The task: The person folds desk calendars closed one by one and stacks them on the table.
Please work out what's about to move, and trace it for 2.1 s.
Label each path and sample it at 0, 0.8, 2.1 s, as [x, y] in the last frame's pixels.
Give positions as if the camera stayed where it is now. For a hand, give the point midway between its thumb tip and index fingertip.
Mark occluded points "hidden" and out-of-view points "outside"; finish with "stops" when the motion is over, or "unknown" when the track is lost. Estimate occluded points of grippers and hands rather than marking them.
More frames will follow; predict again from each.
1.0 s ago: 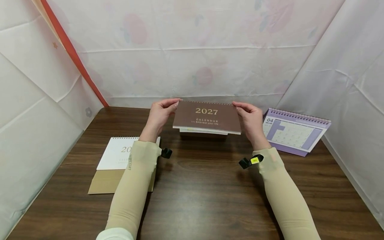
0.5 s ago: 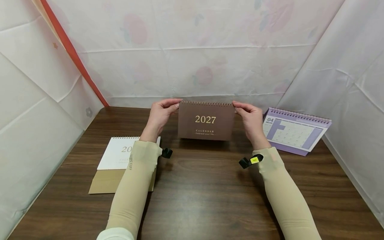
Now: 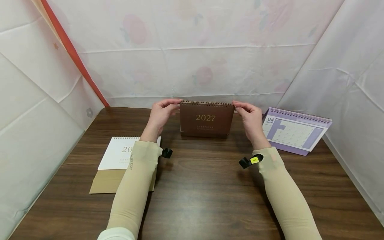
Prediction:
left hand: [174, 102] [176, 107] [178, 115]
right hand: [230, 104] [227, 110] [227, 118]

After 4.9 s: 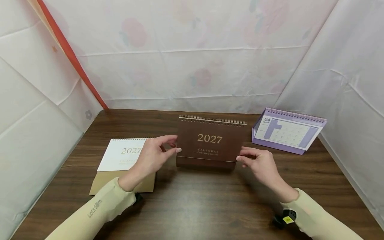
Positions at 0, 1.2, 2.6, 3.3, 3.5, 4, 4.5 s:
brown 2027 desk calendar: [210, 143] [206, 160] [206, 165] stops
left hand: [174, 145] [176, 156] [182, 167] [185, 179] [185, 180] [185, 180] [180, 165]
right hand: [233, 157] [228, 161] [224, 170] [218, 185] [217, 186] [217, 186] [226, 167]

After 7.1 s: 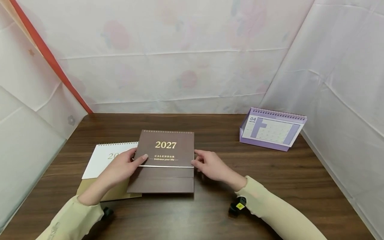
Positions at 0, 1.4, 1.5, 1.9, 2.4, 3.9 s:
brown 2027 desk calendar: [164, 161] [117, 169] [116, 170] stops
left hand: [141, 153] [91, 161] [89, 162] [87, 162] [87, 160] [174, 147]
right hand: [187, 156] [139, 165] [137, 166] [135, 167] [133, 164] [176, 153]

